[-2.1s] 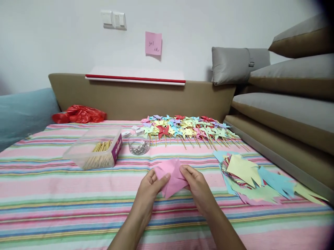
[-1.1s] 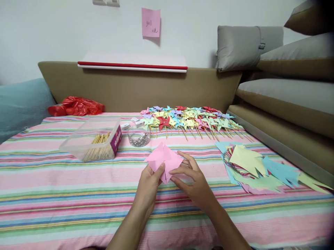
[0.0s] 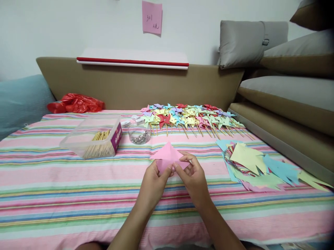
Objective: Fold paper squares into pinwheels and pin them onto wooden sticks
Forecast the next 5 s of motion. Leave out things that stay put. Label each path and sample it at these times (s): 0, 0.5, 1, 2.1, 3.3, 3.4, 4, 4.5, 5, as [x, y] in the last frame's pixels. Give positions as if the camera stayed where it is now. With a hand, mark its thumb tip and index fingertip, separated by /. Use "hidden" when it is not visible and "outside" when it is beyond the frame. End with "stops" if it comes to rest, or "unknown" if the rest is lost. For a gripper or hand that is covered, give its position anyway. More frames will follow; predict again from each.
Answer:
pink paper pinwheel: [169, 158] [173, 168] [181, 156] [164, 153] [173, 156] [175, 156] [174, 165] [179, 156] [162, 154]
left hand: [177, 164]/[175, 162] [173, 177]/[173, 163] [180, 166]/[176, 161] [164, 155]/[162, 160] [172, 161]/[169, 171] [171, 162]/[169, 170] [174, 169]/[171, 162] [182, 165]/[178, 167] [161, 154]/[161, 157]
right hand: [176, 163]/[180, 159] [176, 170]/[170, 168] [180, 159]/[177, 157] [171, 169]/[169, 168] [174, 162]/[180, 165] [176, 163]/[188, 158] [174, 167]/[171, 165] [179, 160]/[179, 166] [180, 161]/[186, 148]

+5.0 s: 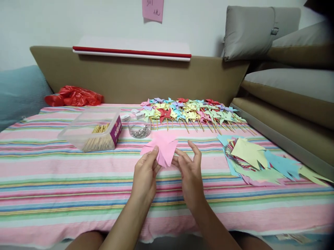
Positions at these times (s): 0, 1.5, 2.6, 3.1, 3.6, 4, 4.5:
pink paper pinwheel: [162, 147] [172, 151] [178, 152] [176, 158] [176, 159] [181, 151] [167, 150]
left hand: [161, 147]/[160, 150] [174, 153]/[172, 163] [176, 156]/[170, 167] [173, 158]/[161, 170] [174, 160]/[170, 168] [181, 159]/[176, 157] [167, 150]/[166, 153]
right hand: [180, 154]/[186, 142] [175, 155]/[177, 158] [179, 154]/[188, 145] [178, 155]/[175, 156] [175, 160]/[172, 158] [182, 152]/[179, 154] [182, 154]/[185, 144]

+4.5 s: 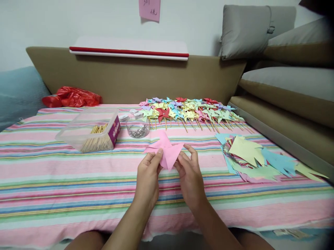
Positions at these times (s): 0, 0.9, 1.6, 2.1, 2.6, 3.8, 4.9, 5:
pink paper pinwheel: [165, 149] [169, 150] [171, 149] [170, 151] [94, 141] [69, 148] [115, 140] [113, 137]
left hand: [165, 150]/[164, 152] [169, 152]/[165, 161] [173, 154]/[167, 163] [172, 152]/[166, 163] [95, 141]/[96, 141] [64, 147]/[75, 146] [116, 139]/[116, 142] [115, 137]/[115, 141]
right hand: [179, 153]/[182, 143] [175, 154]/[176, 156] [175, 155]/[178, 158] [173, 155]/[177, 157] [154, 133]/[155, 132] unknown

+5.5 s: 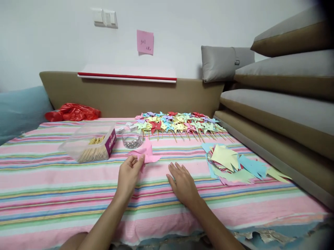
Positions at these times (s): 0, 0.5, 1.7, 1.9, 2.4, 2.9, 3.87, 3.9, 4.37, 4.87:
pink paper pinwheel: [145, 154] [143, 156] [162, 165] [162, 165] [163, 166] [165, 168] [165, 166] [165, 166] [164, 168] [165, 169]
left hand: [147, 154]/[141, 163] [143, 157]/[140, 164] [160, 167]/[153, 176] [160, 168]/[157, 174] [161, 170]/[162, 168] [162, 171]/[164, 169] [121, 150]/[120, 156] [113, 145]/[113, 153] [108, 140]/[106, 139] [110, 132]/[108, 130]
right hand: [169, 175]/[168, 166] [170, 173]/[166, 168] [164, 169]/[163, 169] [164, 169]/[163, 170] [165, 170]/[165, 171] [166, 169]/[174, 162] [164, 166]/[166, 161] [164, 166]/[166, 161] [164, 167]/[166, 162] [166, 169]/[167, 165]

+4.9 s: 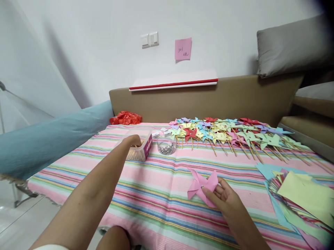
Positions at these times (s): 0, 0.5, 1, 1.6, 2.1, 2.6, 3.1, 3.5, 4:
pink paper pinwheel: [202, 186] [209, 187] [213, 185] [211, 192] [213, 201] [215, 202] [217, 199] [219, 188] [215, 180]
wooden stick: hidden [176, 161] [200, 182] [205, 188] [209, 190] [210, 191] [211, 190] [203, 189] [199, 186]
small metal pin: [202, 187] [211, 187] hidden hidden hidden hidden hidden hidden hidden
left hand: [148, 135]/[147, 132] [178, 162]/[180, 162] [201, 188]/[203, 188] [205, 197]/[209, 198] [200, 196]/[209, 199] [200, 195]/[210, 198] [200, 193]/[206, 197] [199, 194]/[204, 197] [198, 189]/[202, 192]
right hand: [203, 187]/[205, 181] [213, 185]/[206, 178] [215, 187]/[211, 184] [217, 195]/[219, 197] [224, 201]/[217, 198] [224, 201]/[217, 198] [223, 199]/[219, 197] [221, 190]/[225, 186] [216, 183]/[217, 171]

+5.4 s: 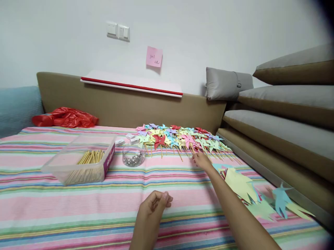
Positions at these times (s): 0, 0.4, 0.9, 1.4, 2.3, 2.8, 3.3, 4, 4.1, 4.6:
yellow paper square: [241, 185] [241, 185] [241, 185] [241, 185] [263, 181] [194, 171] [167, 191] [159, 182] [159, 183] [164, 180]
left hand: [171, 193]/[170, 204] [160, 187]/[168, 207] [160, 188]/[168, 208] [185, 213]/[177, 228] [188, 227]/[181, 242] [180, 206]/[178, 218] [170, 186]/[169, 181] [162, 184]/[158, 173] [162, 184]/[158, 173] [168, 187]/[164, 182]
right hand: [189, 156]/[191, 155] [191, 160]/[194, 158] [192, 164]/[194, 161] [214, 175]/[215, 176] [284, 189]/[275, 185] [207, 173]/[201, 171] [175, 183]/[170, 179] [166, 194]/[162, 190] [165, 192]/[163, 190] [169, 187]/[169, 191]

